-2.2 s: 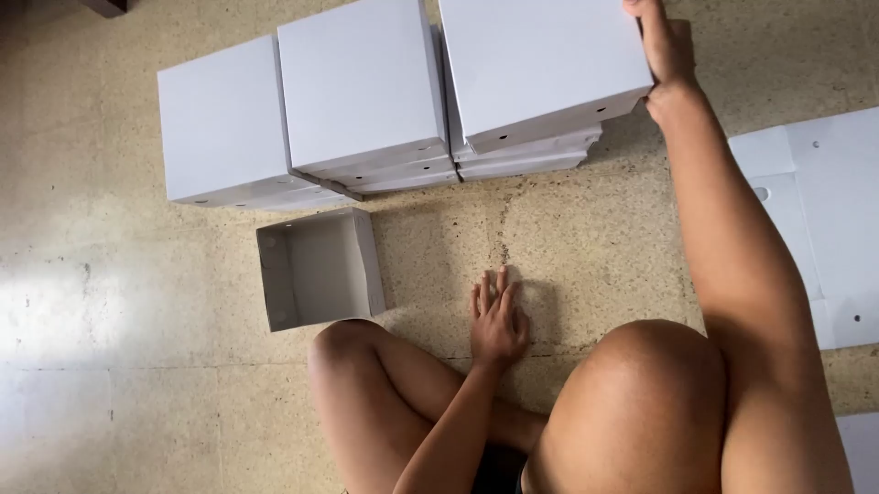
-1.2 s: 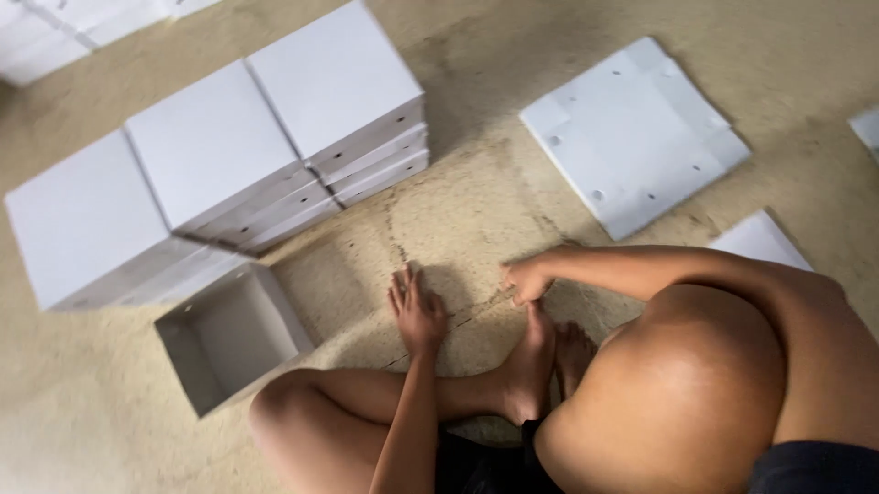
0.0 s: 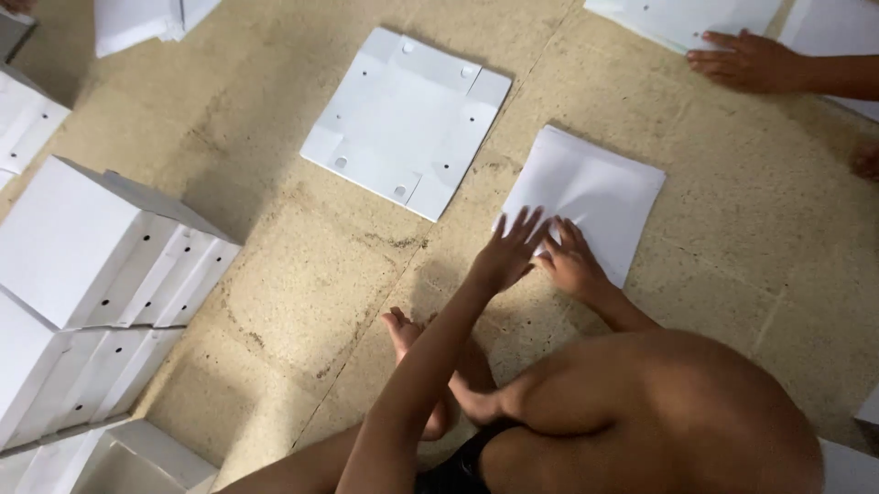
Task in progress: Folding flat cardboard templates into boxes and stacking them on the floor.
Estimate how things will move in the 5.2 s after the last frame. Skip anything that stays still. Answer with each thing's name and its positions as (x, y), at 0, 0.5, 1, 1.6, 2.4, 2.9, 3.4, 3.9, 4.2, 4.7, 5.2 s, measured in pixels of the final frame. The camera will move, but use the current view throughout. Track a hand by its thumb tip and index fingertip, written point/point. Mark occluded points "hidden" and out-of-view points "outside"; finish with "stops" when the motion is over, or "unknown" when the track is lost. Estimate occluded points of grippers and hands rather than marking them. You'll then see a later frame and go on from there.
white cardboard lid template: (584, 203) (594, 212) (591, 201) (738, 132) (371, 325) (172, 454) (278, 392) (236, 397) (226, 406) (233, 391) (251, 412)
left hand: (527, 266)/(546, 221) (539, 256)/(552, 238) (533, 245)/(539, 230) (530, 239)/(530, 211) (267, 404)/(263, 388) outside (293, 441)/(288, 434) (293, 443)/(285, 442) (290, 446)/(285, 446) (270, 420)/(257, 428) (256, 387)/(234, 376)
right hand: (541, 261)/(543, 229) (566, 268)/(566, 246) (578, 260)/(573, 245) (761, 183)/(746, 190) (417, 312)/(424, 314) (163, 431)/(185, 425) (278, 383)/(252, 329) (293, 471)/(285, 448) (270, 464)/(279, 450) (245, 409)/(273, 397) (232, 406)/(209, 390)

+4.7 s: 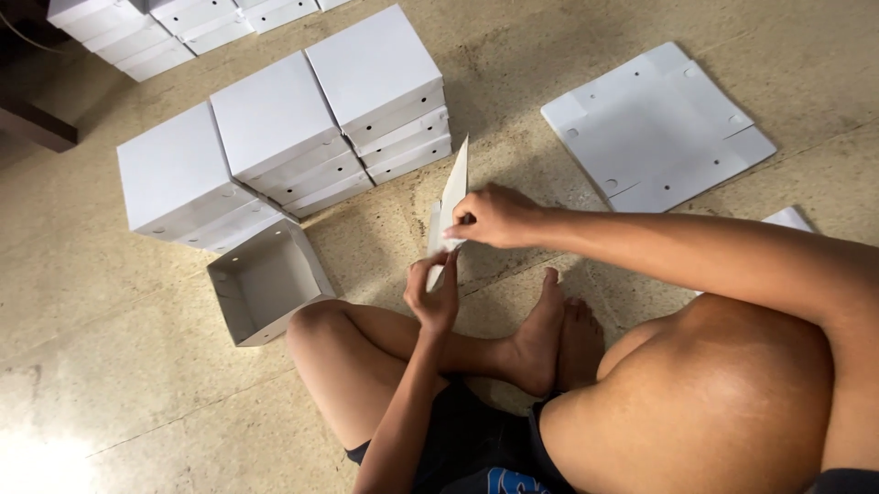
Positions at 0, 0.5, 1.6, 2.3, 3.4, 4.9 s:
white cardboard lid template: (450, 213) (453, 235) (466, 224) (454, 223) (443, 229) (450, 231)
left hand: (451, 254)/(446, 251) (466, 222)/(450, 206) (459, 298)/(454, 290) (435, 291)/(418, 281) (422, 295)/(412, 283) (429, 292)/(425, 282)
right hand: (451, 230)/(470, 238) (462, 217)/(442, 199) (500, 194)/(503, 189) (490, 208)/(492, 205) (453, 227)/(449, 201) (456, 210)/(452, 205)

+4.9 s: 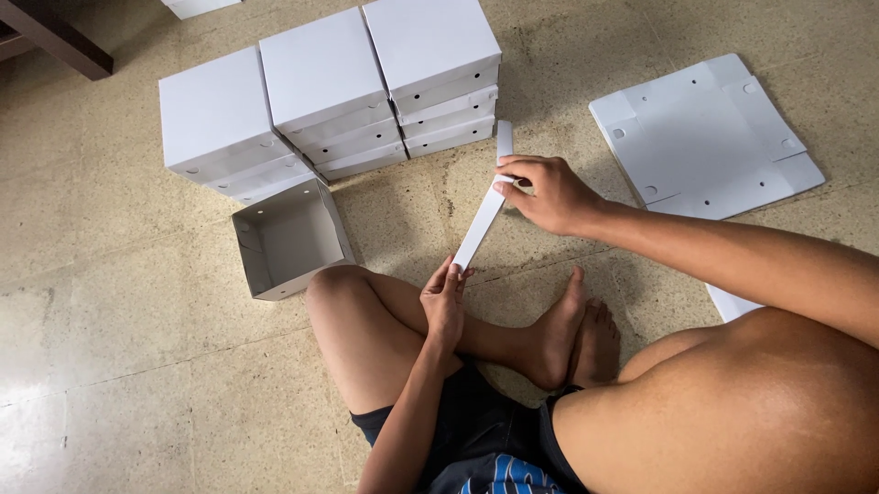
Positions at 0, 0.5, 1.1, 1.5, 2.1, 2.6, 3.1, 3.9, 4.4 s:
white cardboard lid template: (488, 206) (491, 202) (462, 228) (454, 221) (465, 205) (466, 207) (469, 209) (465, 212) (461, 212)
left hand: (454, 267)/(450, 256) (525, 275)/(515, 274) (521, 276)/(511, 266) (510, 270)/(495, 254) (495, 264)/(469, 244) (505, 267)/(482, 247) (513, 270)/(490, 250) (505, 268)/(505, 258) (503, 265)/(502, 253)
right hand: (503, 184)/(498, 178) (500, 211)/(503, 133) (512, 278)/(487, 233) (503, 265)/(495, 247) (503, 235)/(501, 248) (505, 257)/(512, 256) (509, 261)/(516, 264) stops

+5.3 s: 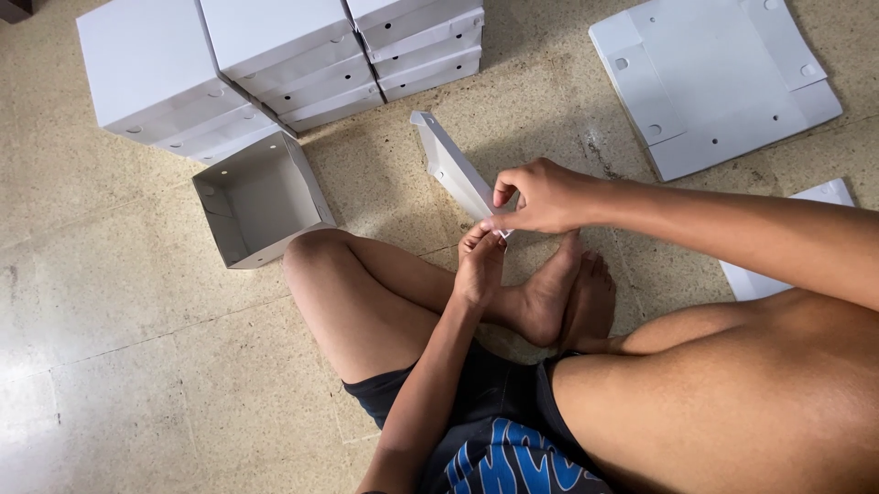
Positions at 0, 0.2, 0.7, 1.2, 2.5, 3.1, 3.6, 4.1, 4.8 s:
white cardboard lid template: (457, 170) (458, 170) (456, 176) (460, 176) (490, 222) (492, 238) (489, 251) (472, 218) (459, 217)
left hand: (499, 233)/(502, 219) (495, 232)/(500, 218) (502, 234)/(503, 227) (506, 230)/(507, 225) (499, 230)/(501, 209) (460, 198)/(453, 189) (461, 204)/(458, 195) (465, 209)/(455, 199) (472, 218)/(478, 208)
right hand: (498, 230)/(508, 206) (514, 230)/(504, 209) (518, 237)/(510, 209) (516, 232)/(513, 207) (496, 186)/(498, 141) (480, 228)/(468, 179) (482, 213)/(468, 195) (481, 214)/(468, 206) (485, 218)/(473, 213)

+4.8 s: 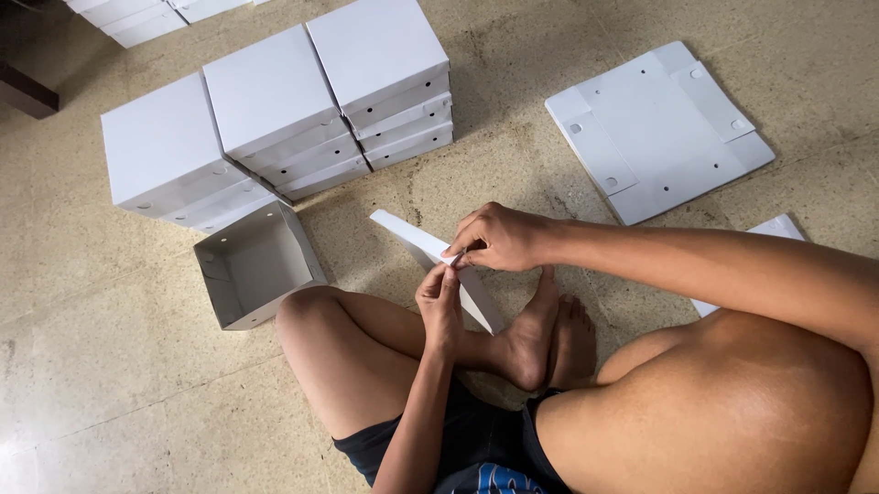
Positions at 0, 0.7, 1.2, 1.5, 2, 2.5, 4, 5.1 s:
white cardboard lid template: (439, 268) (427, 262) (436, 257) (413, 275) (416, 263) (415, 271) (411, 281) (418, 275)
left hand: (451, 269)/(457, 259) (442, 267)/(446, 254) (434, 266)/(437, 254) (451, 262)/(450, 256) (441, 266)/(441, 257) (445, 267)/(446, 259) stops
right hand: (461, 267)/(450, 263) (456, 263)/(434, 238) (456, 266)/(443, 239) (457, 268)/(436, 247) (453, 254)/(438, 243) (452, 261)/(447, 260) (445, 261)/(443, 261) (448, 259)/(452, 257)

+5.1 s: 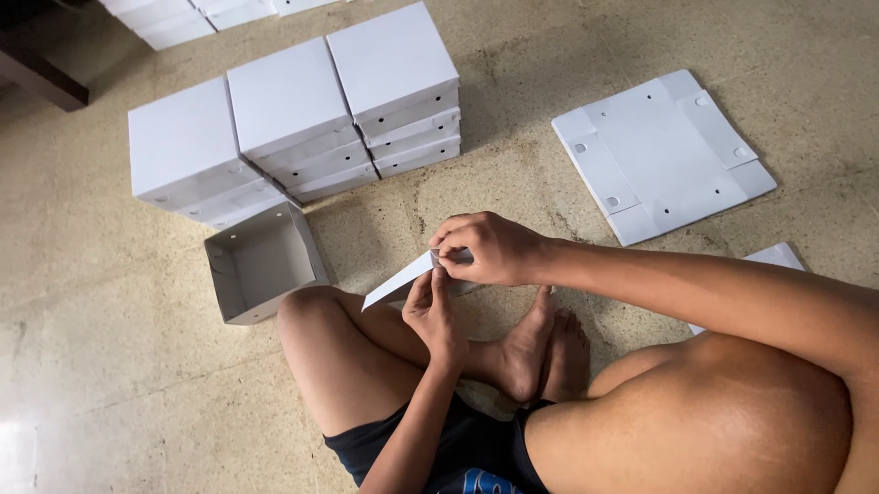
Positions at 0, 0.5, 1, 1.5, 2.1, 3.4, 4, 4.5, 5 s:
white cardboard lid template: (416, 277) (391, 278) (391, 286) (383, 287) (439, 281) (444, 245) (496, 298) (467, 290) (470, 284)
left hand: (438, 268)/(445, 267) (419, 263)/(427, 265) (421, 267)/(423, 267) (417, 271)/(414, 266) (435, 274)/(435, 266) (378, 263)/(338, 234) (415, 271)/(403, 264) (382, 282)/(390, 273) (376, 284)/(391, 273)
right hand: (446, 263)/(451, 261) (432, 254)/(429, 257) (420, 260)/(418, 259) (426, 275)/(413, 272) (440, 277)/(424, 268) (500, 200)/(486, 141) (485, 216)/(477, 201) (467, 204)/(467, 197) (452, 199)/(454, 203)

